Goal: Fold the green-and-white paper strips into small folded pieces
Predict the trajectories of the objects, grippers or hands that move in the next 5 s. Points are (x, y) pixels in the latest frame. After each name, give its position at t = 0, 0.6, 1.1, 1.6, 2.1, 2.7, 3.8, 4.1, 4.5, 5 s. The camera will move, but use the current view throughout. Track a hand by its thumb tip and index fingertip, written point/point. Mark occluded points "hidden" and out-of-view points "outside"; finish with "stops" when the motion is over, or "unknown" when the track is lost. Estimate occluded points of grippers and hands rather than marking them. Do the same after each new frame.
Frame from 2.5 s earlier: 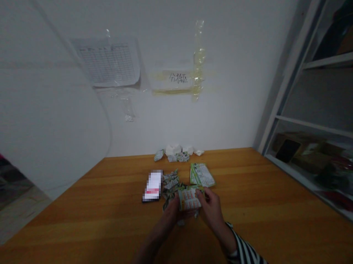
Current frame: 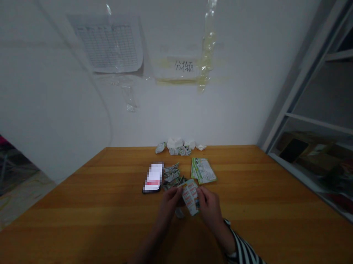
green-and-white printed paper sheet: (190, 196) (197, 189) (189, 188) (194, 183) (192, 186) (193, 189) (192, 207) (192, 203) (196, 199) (185, 197)
left hand: (186, 189)/(187, 196) (200, 209)/(199, 205) (186, 188)/(185, 201) (189, 194)/(187, 183) (187, 190)/(186, 194) (187, 190)/(184, 184) (191, 193)/(192, 202) (192, 193)/(191, 200) (195, 197)/(192, 206) (182, 189)/(183, 198)
right hand: (198, 189)/(197, 200) (206, 183)/(204, 193) (203, 187)/(196, 176) (200, 185)/(201, 194) (197, 189)/(200, 198) (198, 191)/(203, 203) (194, 195)/(195, 206) (196, 194)/(194, 204) (202, 191)/(198, 202) (192, 194)/(186, 187)

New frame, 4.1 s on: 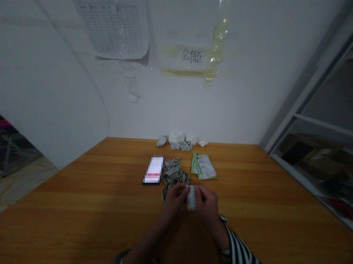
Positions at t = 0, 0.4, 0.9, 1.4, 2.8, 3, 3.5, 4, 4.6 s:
green-and-white printed paper sheet: (191, 197) (195, 194) (184, 191) (188, 202) (190, 192) (190, 192) (189, 192) (189, 193) (190, 196)
left hand: (192, 188)/(190, 194) (195, 192)/(191, 200) (181, 183)/(182, 192) (187, 186)/(188, 193) (186, 188)/(187, 192) (186, 188)/(186, 191) (186, 186)/(184, 190) (186, 186)/(185, 191) (187, 188)/(185, 193)
right hand: (195, 189)/(194, 198) (202, 187)/(198, 197) (192, 188)/(186, 181) (193, 196)/(195, 200) (195, 187)/(194, 191) (195, 187)/(193, 192) (194, 186)/(194, 192) (193, 186)/(193, 192) (192, 188)/(191, 194)

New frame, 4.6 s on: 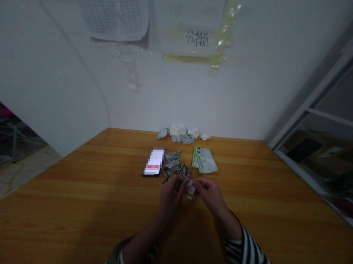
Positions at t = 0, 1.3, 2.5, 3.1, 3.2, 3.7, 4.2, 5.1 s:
green-and-white printed paper sheet: (190, 189) (190, 189) (188, 187) (185, 178) (187, 181) (191, 178) (193, 175) (195, 178)
left hand: (187, 182)/(185, 186) (187, 179)/(188, 182) (185, 179)/(187, 180) (180, 173)/(181, 169) (183, 173)/(187, 174) (193, 187)/(192, 175) (188, 180)/(189, 174) (188, 179)/(191, 175)
right hand: (192, 182)/(191, 188) (194, 182)/(195, 188) (185, 191)/(187, 197) (193, 185)/(191, 187) (196, 185)/(190, 183) (195, 180)/(194, 184) (192, 182)/(192, 181) (192, 179)/(192, 184)

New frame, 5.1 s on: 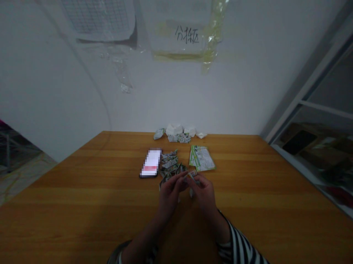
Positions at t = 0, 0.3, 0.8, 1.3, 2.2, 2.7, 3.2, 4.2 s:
green-and-white printed paper sheet: (191, 177) (190, 176) (188, 177) (191, 180) (191, 181) (190, 179) (180, 191) (190, 176)
left hand: (184, 179)/(187, 174) (182, 177)/(185, 173) (180, 175)/(179, 168) (181, 178)/(179, 166) (181, 176)/(180, 167) (185, 178)/(186, 176) (184, 178)/(180, 173) (186, 179)/(183, 181)
right hand: (188, 178)/(188, 183) (186, 180)/(187, 184) (187, 179)/(188, 185) (189, 177)/(186, 180) (185, 182)/(183, 181) (187, 182)/(190, 168) (184, 197)/(179, 182) (192, 179)/(192, 181)

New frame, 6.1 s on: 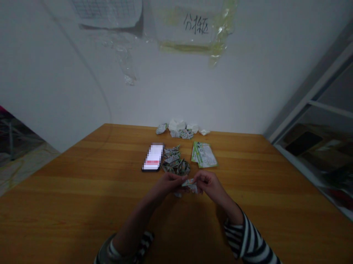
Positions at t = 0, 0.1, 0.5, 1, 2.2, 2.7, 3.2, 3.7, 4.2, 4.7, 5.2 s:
green-and-white printed paper sheet: (189, 184) (189, 185) (192, 183) (199, 184) (192, 176) (194, 175) (192, 176) (193, 176) (195, 174) (193, 178) (189, 174)
left hand: (189, 176)/(190, 187) (190, 180)/(189, 190) (191, 178)/(189, 189) (194, 182)/(198, 176) (192, 178)/(196, 175) (194, 179)/(199, 178) (189, 176)/(191, 180) (189, 178)/(190, 169) (190, 177)/(191, 167) (188, 175)/(189, 172) (189, 180)/(188, 171)
right hand: (195, 181)/(194, 183) (194, 181)/(193, 184) (194, 173)/(191, 177) (196, 173)/(192, 174) (193, 172)/(188, 169) (194, 172)/(189, 168) (194, 178)/(192, 163) (194, 182)/(190, 169) (196, 181)/(191, 166) (196, 173)/(194, 170) (194, 179)/(192, 171)

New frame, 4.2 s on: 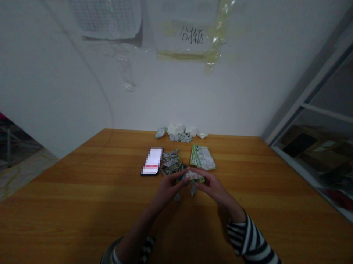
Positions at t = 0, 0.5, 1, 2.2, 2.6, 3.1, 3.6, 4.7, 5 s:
green-and-white printed paper sheet: (193, 177) (192, 181) (188, 177) (194, 182) (193, 188) (194, 187) (188, 178) (187, 179) (188, 185)
left hand: (188, 180)/(189, 170) (187, 178)/(188, 176) (188, 183)/(187, 174) (189, 183)/(194, 187) (196, 192)/(202, 191) (195, 192)/(202, 188) (183, 184)/(190, 172) (187, 184)/(192, 174) (186, 175)/(189, 181)
right hand: (195, 184)/(190, 169) (194, 176)/(192, 173) (193, 182)/(191, 174) (194, 176)/(194, 180) (196, 177)/(198, 183) (195, 179)/(196, 183) (193, 184)/(187, 173) (194, 180)/(188, 184) (194, 182)/(187, 187)

